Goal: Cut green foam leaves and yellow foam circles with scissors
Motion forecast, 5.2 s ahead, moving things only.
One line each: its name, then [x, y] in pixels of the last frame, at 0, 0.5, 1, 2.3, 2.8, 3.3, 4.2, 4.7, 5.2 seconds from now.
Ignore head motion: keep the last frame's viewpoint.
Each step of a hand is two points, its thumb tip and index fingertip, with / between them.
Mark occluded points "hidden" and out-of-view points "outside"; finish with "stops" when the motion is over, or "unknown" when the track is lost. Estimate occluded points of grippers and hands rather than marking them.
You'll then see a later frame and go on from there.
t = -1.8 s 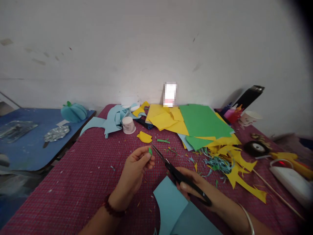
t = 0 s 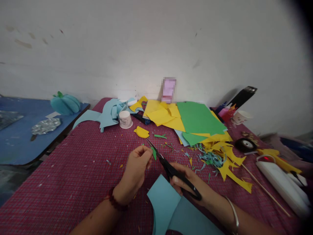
black-handled scissors: [166, 165] [167, 165] [166, 166] [168, 167] [171, 151] [170, 148] stops
small green foam leaf: [154, 153] [154, 153] [154, 153] [153, 157] [155, 153] [162, 159] [161, 158] [162, 161] [162, 161]
left hand: [153, 151]/[150, 157] [153, 151]/[150, 156] [153, 151]/[150, 157] [152, 155]/[150, 159] [155, 149]/[153, 155] [161, 156]/[159, 161] [163, 159]/[161, 161] [162, 160]/[162, 162] [163, 162]/[163, 158]
right hand: [172, 180]/[164, 173] [173, 180]/[166, 175] [174, 182]/[165, 174] [175, 182]/[164, 178] [177, 163]/[172, 150] [168, 162]/[162, 171] [160, 165]/[163, 170] [163, 167]/[165, 173] [164, 167]/[165, 173]

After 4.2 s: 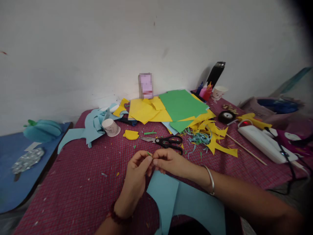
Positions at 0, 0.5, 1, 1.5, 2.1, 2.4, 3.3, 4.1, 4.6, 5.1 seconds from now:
small green foam leaf: [151, 155] [153, 158] [152, 158] [153, 158] [152, 158] [153, 162] [155, 159] [156, 161] [157, 163] [162, 169]
left hand: [152, 156]/[151, 158] [152, 156]/[153, 159] [153, 159]/[153, 155] [154, 158]/[153, 157] [153, 159]/[152, 157] [153, 161]/[153, 161] [156, 156]/[153, 162] [157, 192]/[159, 199] [158, 162]/[156, 168] [160, 164]/[161, 172]
right hand: [151, 162]/[155, 166] [155, 163]/[158, 167] [156, 163]/[158, 167] [156, 162]/[158, 168] [156, 162]/[157, 168] [158, 165]/[158, 168] [157, 163]/[159, 163] [174, 179]/[169, 177] [172, 185]/[164, 180] [172, 180]/[165, 176]

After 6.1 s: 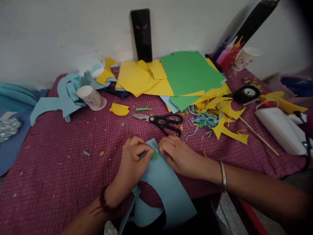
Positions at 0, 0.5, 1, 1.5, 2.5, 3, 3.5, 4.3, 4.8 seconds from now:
small green foam leaf: [155, 155] [150, 154] [149, 147] [149, 150] stops
large green foam sheets: [190, 73] [190, 73] [190, 73] [190, 73] [190, 73] [190, 73] [191, 69] [181, 63] [182, 54]
yellow foam sheet: [219, 91] [219, 91] [219, 91] [219, 91] [219, 91] [226, 87] [205, 85] [214, 49] [227, 47]
left hand: [151, 149]/[153, 154] [149, 146]/[148, 153] [143, 170]/[153, 160] [135, 161]/[144, 149] [137, 164]/[148, 155] [139, 165]/[150, 158] [141, 168]/[152, 160] [140, 165]/[151, 158] [142, 167]/[150, 158]
right hand: [166, 153]/[161, 156] [161, 157]/[150, 153] [158, 159]/[152, 155] [162, 162]/[152, 159] [221, 98]/[224, 93] [216, 103]/[217, 98] [217, 98]/[216, 95] [194, 85]/[190, 82] [179, 78]/[184, 62]

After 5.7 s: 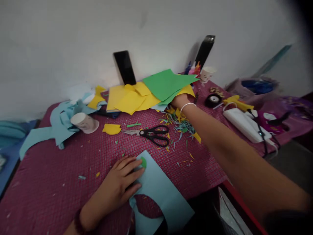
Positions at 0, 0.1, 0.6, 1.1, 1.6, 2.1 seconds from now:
large green foam sheets: [167, 84] [165, 85] [165, 85] [164, 86] [166, 91] [168, 87]
yellow foam sheet: [187, 90] [185, 91] [183, 90] [181, 88] [192, 97] [194, 75]

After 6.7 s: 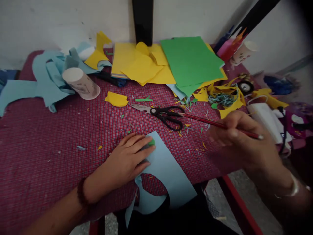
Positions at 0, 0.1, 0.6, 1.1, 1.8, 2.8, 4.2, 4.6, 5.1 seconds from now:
red pencil: [219, 125] [193, 120] [181, 131] [180, 138] [180, 139] [182, 140] [183, 142] [185, 138] [183, 139]
right hand: [224, 130]/[227, 129] [211, 118]/[203, 120] [166, 129]/[162, 133] [166, 137]/[164, 140] [165, 138]/[164, 141] [166, 142]/[166, 145] [167, 143]/[167, 148] [169, 139]/[169, 143] [167, 140]/[167, 144]

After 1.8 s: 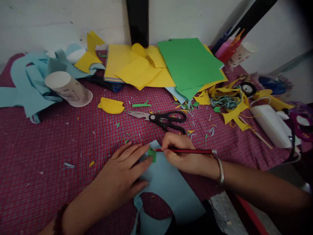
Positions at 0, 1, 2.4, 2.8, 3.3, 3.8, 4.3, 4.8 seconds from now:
red pencil: [185, 151] [187, 152] [189, 155] [191, 150] [188, 152] stops
right hand: [167, 149]/[167, 154] [169, 154]/[169, 158] [170, 156]/[171, 162] [172, 151]/[173, 157] [170, 152]/[171, 157] [169, 150]/[169, 154] [172, 153]/[173, 159] [170, 151]/[171, 156]

